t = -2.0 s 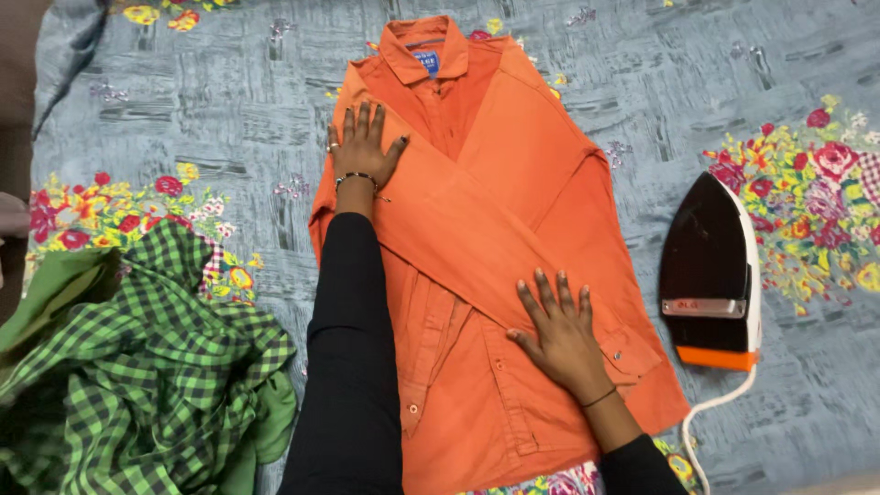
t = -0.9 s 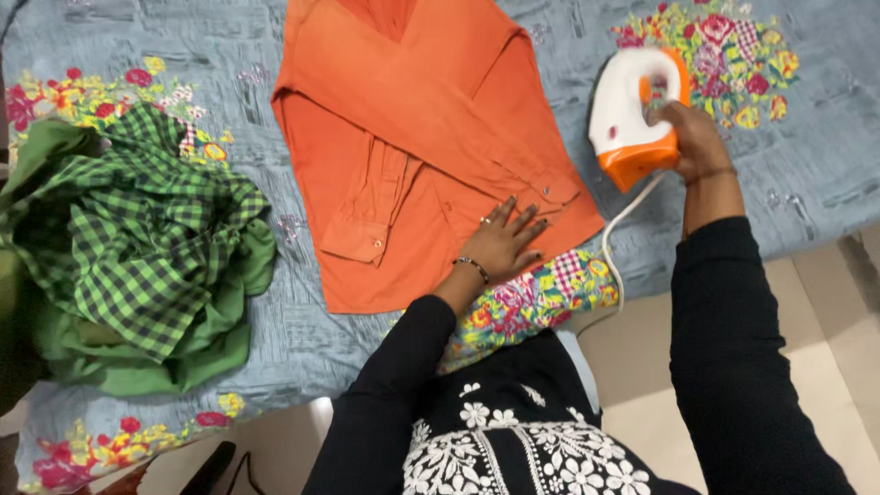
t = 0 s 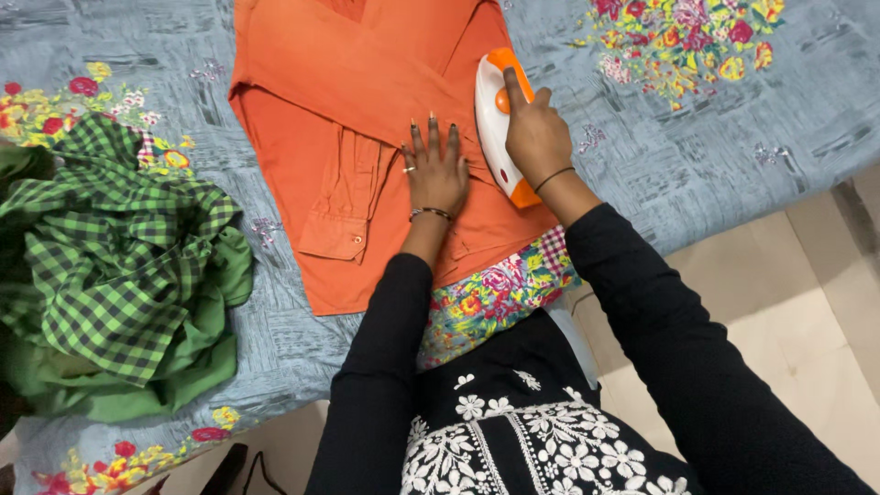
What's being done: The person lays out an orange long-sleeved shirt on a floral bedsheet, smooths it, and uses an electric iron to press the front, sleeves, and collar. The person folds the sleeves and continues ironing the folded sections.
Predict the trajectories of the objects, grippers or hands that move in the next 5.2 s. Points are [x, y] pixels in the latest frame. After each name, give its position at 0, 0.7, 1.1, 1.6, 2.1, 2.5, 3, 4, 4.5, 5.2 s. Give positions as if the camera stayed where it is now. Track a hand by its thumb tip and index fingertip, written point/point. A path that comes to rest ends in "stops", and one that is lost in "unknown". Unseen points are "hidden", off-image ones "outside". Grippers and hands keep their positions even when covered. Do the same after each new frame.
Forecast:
white and orange electric iron: [510, 127] [516, 109] [506, 133] [516, 141] [528, 154] [527, 131] [531, 131] [552, 169] [470, 120] [448, 129]
left hand: [464, 160]/[452, 126] [466, 166]/[467, 129] [463, 169]/[465, 134] [463, 170]/[465, 133] [464, 170]/[465, 132] [462, 169]/[464, 132] [460, 169]/[461, 132] [463, 169]/[460, 135] [526, 229]/[529, 207] [543, 239]/[536, 198]
right hand: [522, 122]/[512, 71] [531, 105]/[515, 53] [523, 126]/[514, 75] [536, 138]/[528, 90] [549, 150]/[536, 102] [541, 119]/[531, 74] [541, 116]/[534, 74] [565, 159]/[557, 106] [492, 116]/[468, 63] [478, 131]/[450, 80]

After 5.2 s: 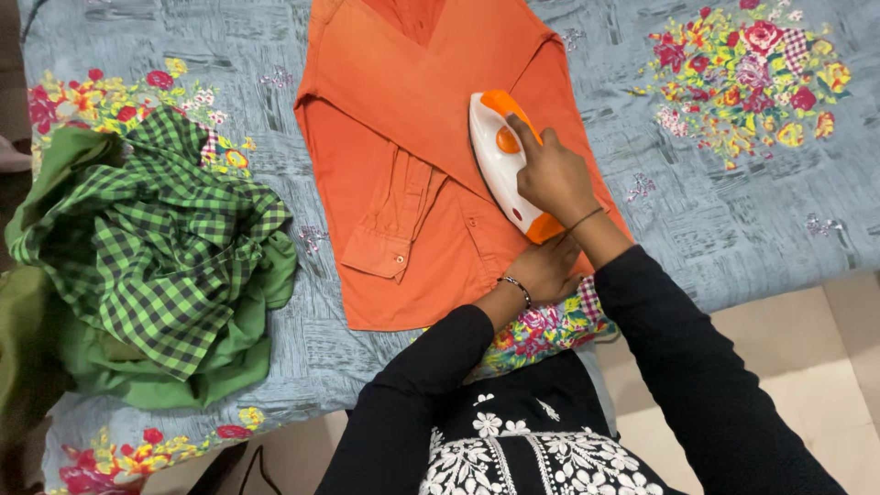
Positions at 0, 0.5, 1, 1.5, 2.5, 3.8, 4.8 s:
white and orange electric iron: [512, 165] [493, 141] [484, 118] [472, 114] [447, 105] [373, 72] [399, 86]
left hand: [583, 279]/[580, 237] [583, 277]/[579, 248] [527, 274]/[527, 266] [416, 166]/[406, 136] [413, 163]/[393, 125] [405, 163]/[387, 130] [407, 160]/[393, 140]
right hand: [534, 168]/[514, 117] [507, 145]/[492, 87] [499, 122]/[480, 66] [482, 113]/[470, 56] [464, 95]/[429, 49] [392, 63]/[344, 26] [429, 78]/[376, 49]

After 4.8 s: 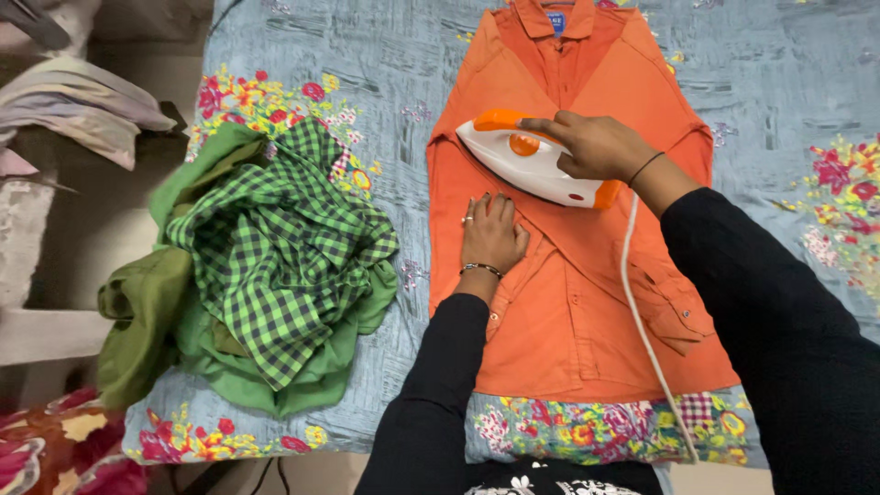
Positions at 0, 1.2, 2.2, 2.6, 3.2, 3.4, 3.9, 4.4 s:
white and orange electric iron: [536, 161] [518, 121] [513, 99] [510, 76] [512, 98] [516, 119] [501, 114] [502, 140]
left hand: [517, 227]/[508, 203] [510, 228]/[496, 183] stops
right hand: [569, 160]/[525, 122] [535, 117]/[512, 66] [526, 96]/[509, 38] [520, 74]/[506, 16] [522, 92]/[504, 37] [531, 116]/[507, 63] [520, 111]/[492, 57] [524, 136]/[488, 91]

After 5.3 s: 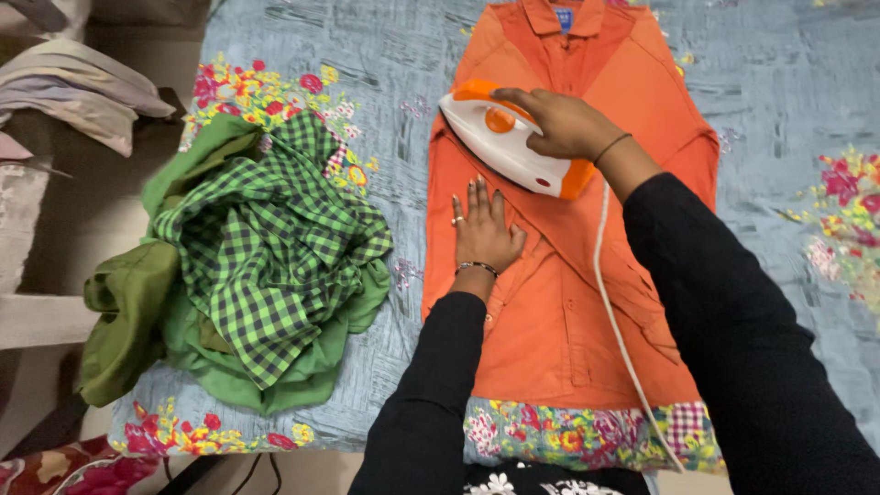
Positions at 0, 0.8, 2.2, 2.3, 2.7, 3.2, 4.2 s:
white and orange electric iron: [513, 140] [536, 156] [525, 92] [539, 127] [538, 141] [582, 183] [642, 275]
left hand: [514, 228]/[494, 190] [511, 227]/[494, 192] [511, 224]/[492, 175] [511, 221]/[489, 171] [514, 221]/[495, 174] [513, 224]/[500, 177] [513, 228]/[503, 182]
right hand: [537, 138]/[501, 92] [559, 147]/[512, 105] [537, 73]/[524, 25] [552, 122]/[540, 67] [552, 139]/[548, 85] [602, 181]/[602, 127] [669, 280]/[669, 227]

